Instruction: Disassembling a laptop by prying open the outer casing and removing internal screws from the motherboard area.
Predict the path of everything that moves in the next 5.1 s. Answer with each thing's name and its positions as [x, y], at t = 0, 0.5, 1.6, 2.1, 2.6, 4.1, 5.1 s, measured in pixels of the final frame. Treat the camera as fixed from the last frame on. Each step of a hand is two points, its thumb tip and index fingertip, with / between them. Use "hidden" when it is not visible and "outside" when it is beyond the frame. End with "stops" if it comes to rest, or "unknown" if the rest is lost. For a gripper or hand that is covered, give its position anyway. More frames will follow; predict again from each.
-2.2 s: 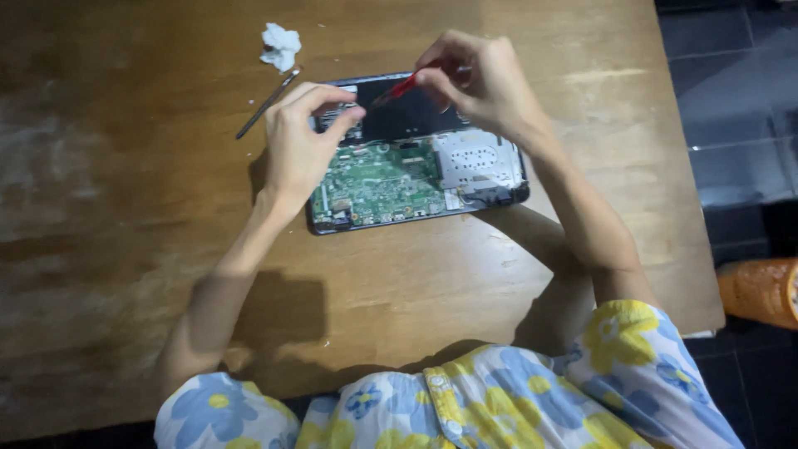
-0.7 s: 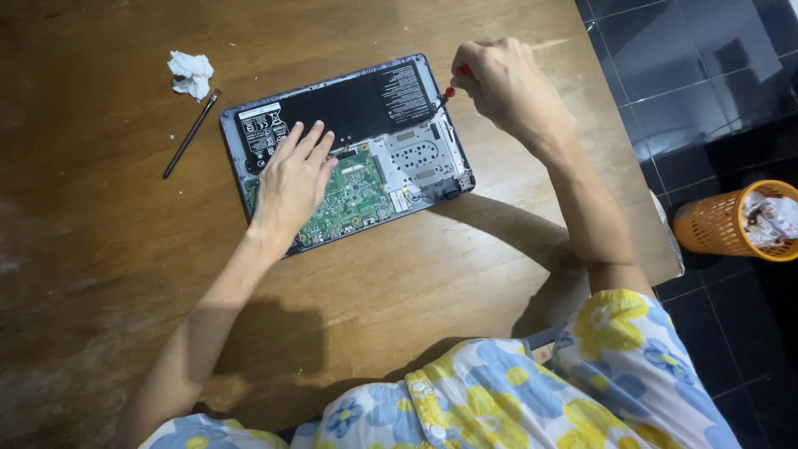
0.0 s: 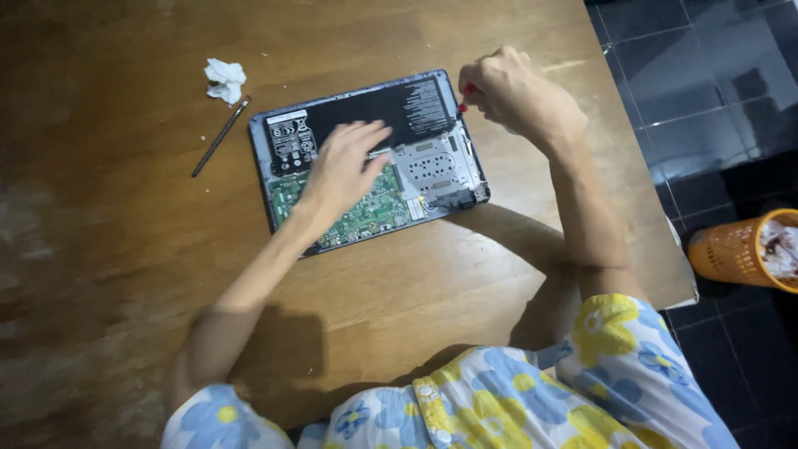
red-handled screwdriver: [463, 107] [470, 96] [467, 91] [473, 95] [469, 97] [468, 91] [464, 97]
left hand: [390, 158]/[390, 130] [485, 105]/[490, 98] [471, 102]/[475, 84] [472, 105]/[479, 86] [476, 103]/[485, 90] [476, 102]/[471, 101] [474, 107]/[464, 104]
right hand: [464, 97]/[469, 97] [487, 94]/[476, 93] [483, 76]/[478, 90] [485, 83]/[478, 90] [475, 86]/[472, 91] [470, 83]/[459, 76] [471, 80]/[470, 88]

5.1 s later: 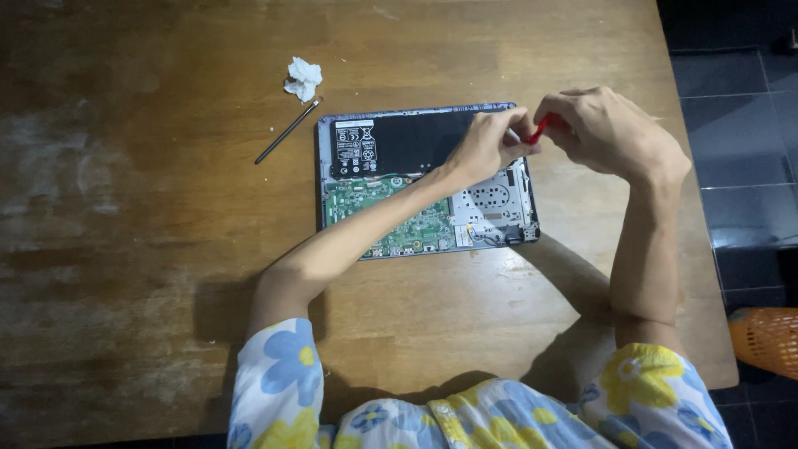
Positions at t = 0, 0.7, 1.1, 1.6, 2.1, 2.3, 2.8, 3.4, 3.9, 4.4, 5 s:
red-handled screwdriver: [535, 136] [533, 111] [544, 135] [540, 134] [540, 134] [537, 136] [534, 140] [536, 139] [545, 132] stops
left hand: [542, 147]/[533, 142] [489, 137]/[500, 125] [515, 158]/[527, 144] [514, 149]/[537, 128] [516, 152]/[532, 134] [521, 159]/[525, 147] [538, 149]/[537, 147] [554, 149]/[551, 131] [553, 147]/[548, 140] [550, 140]/[553, 130] [548, 146]/[549, 130]
right hand: [547, 121]/[544, 128] [561, 87]/[548, 92] [557, 112]/[551, 120] [558, 109]/[551, 122] [568, 111]/[568, 129] [553, 105]/[553, 120] [545, 125]/[549, 130] [548, 134]/[539, 124] [532, 128]/[550, 112] [547, 123]/[545, 123] [544, 124]/[546, 123]

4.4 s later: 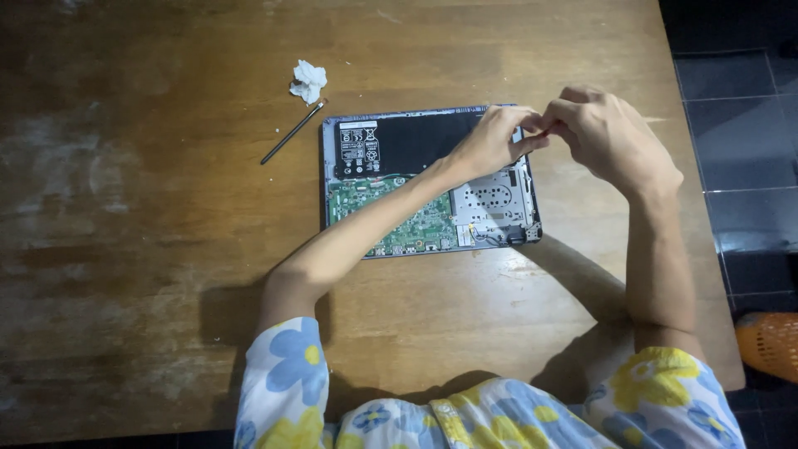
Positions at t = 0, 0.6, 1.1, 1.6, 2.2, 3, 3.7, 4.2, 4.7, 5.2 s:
red-handled screwdriver: [545, 133] [541, 133] [547, 132] [547, 133] [546, 134] [540, 140] [536, 84] [525, 90] [516, 116] [543, 161]
left hand: [552, 142]/[555, 132] [550, 148]/[551, 131] [549, 147]/[556, 132] [550, 143]/[552, 132] [547, 147]/[545, 138] [543, 149]/[545, 142] [463, 95]/[475, 92] [460, 103]/[462, 98] [488, 124]/[493, 114] [533, 174]/[538, 167]
right hand: [549, 125]/[547, 125] [545, 125]/[547, 125] [534, 127]/[546, 124] [551, 130]/[552, 128] [542, 129]/[560, 132] [545, 137]/[545, 134] [566, 71]/[563, 67] [549, 81]/[550, 73] [528, 114]/[529, 103] [554, 146]/[553, 153]

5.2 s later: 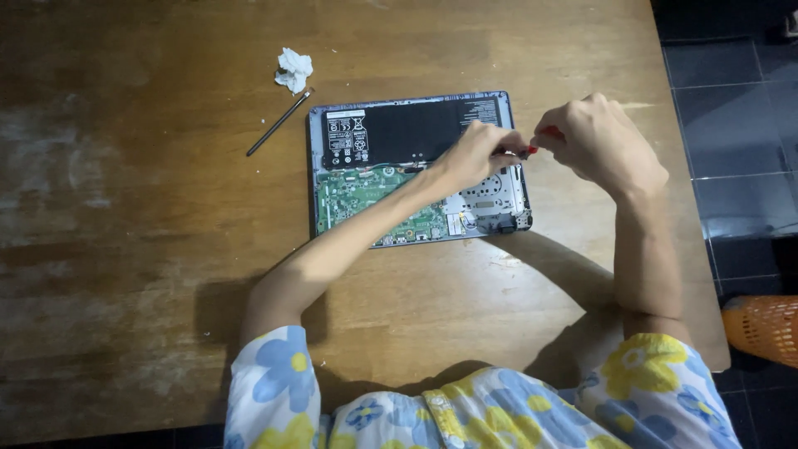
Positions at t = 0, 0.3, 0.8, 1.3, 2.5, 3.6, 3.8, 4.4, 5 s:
red-handled screwdriver: [532, 148] [535, 148] [536, 150] [536, 148] [540, 143] [543, 139] [540, 139] [540, 140] [549, 136]
left hand: [523, 162]/[528, 155] [534, 165]/[541, 156] [531, 163]/[540, 158] [534, 166]/[536, 161] [536, 162]/[541, 152] [544, 150]/[548, 136] [544, 151]/[540, 140] [546, 155]/[539, 143] [545, 150]/[555, 131]
right hand: [544, 134]/[543, 140] [547, 132]/[552, 140] [546, 135]/[551, 142] [547, 131]/[552, 141] [554, 123]/[559, 135] [556, 129]/[553, 132] [558, 134]/[547, 134] [568, 139]/[549, 137] [580, 135]/[557, 131]

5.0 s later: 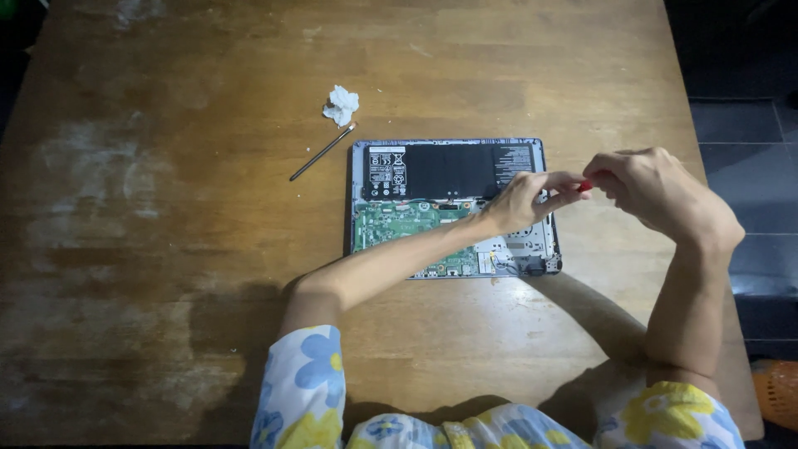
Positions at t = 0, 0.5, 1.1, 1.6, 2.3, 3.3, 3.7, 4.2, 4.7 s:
left hand: [580, 198]/[590, 181] [580, 203]/[586, 189] [579, 202]/[590, 193] [578, 203]/[581, 191] [579, 204]/[584, 191] [577, 202]/[580, 190] [577, 204]/[581, 193] [581, 208]/[586, 188] [579, 205]/[579, 196]
right hand: [615, 187]/[592, 182] [593, 184]/[592, 185] [604, 182]/[594, 187] [593, 181]/[590, 179] [597, 181]/[596, 182] [585, 187]/[580, 179] [585, 190]/[583, 182] [594, 192]/[580, 189] [580, 189]/[580, 182]

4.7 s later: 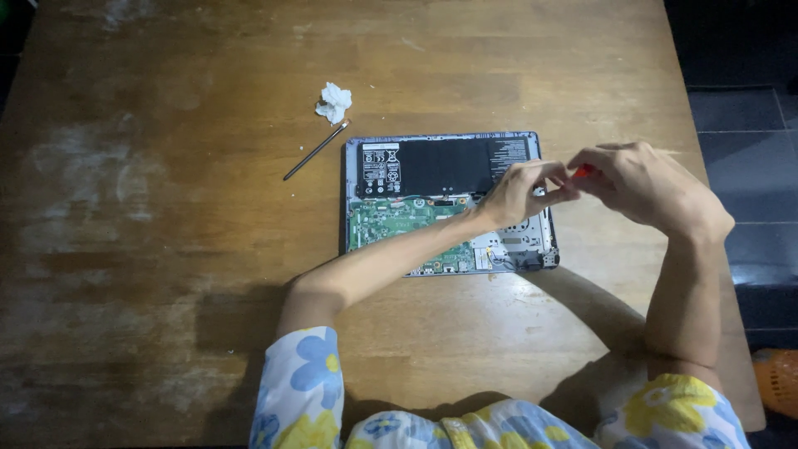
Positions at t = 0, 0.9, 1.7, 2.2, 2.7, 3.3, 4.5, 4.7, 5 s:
red-handled screwdriver: [579, 175] [577, 179] [582, 175] [577, 141] [538, 139] [489, 168] [486, 197] stops
left hand: [575, 198]/[574, 189] [573, 193]/[579, 180] [571, 191]/[581, 179] [554, 143]/[567, 125] [482, 158]/[480, 138] [438, 169]/[436, 164] [449, 196]/[461, 187] [456, 194]/[474, 184] [464, 199]/[481, 187]
right hand: [575, 181]/[574, 175] [584, 177]/[576, 180] [578, 180]/[579, 168] [604, 133]/[599, 130] [569, 132]/[563, 126] [518, 161]/[511, 155] [500, 188]/[496, 181] [497, 185]/[496, 183] [495, 182]/[494, 180]

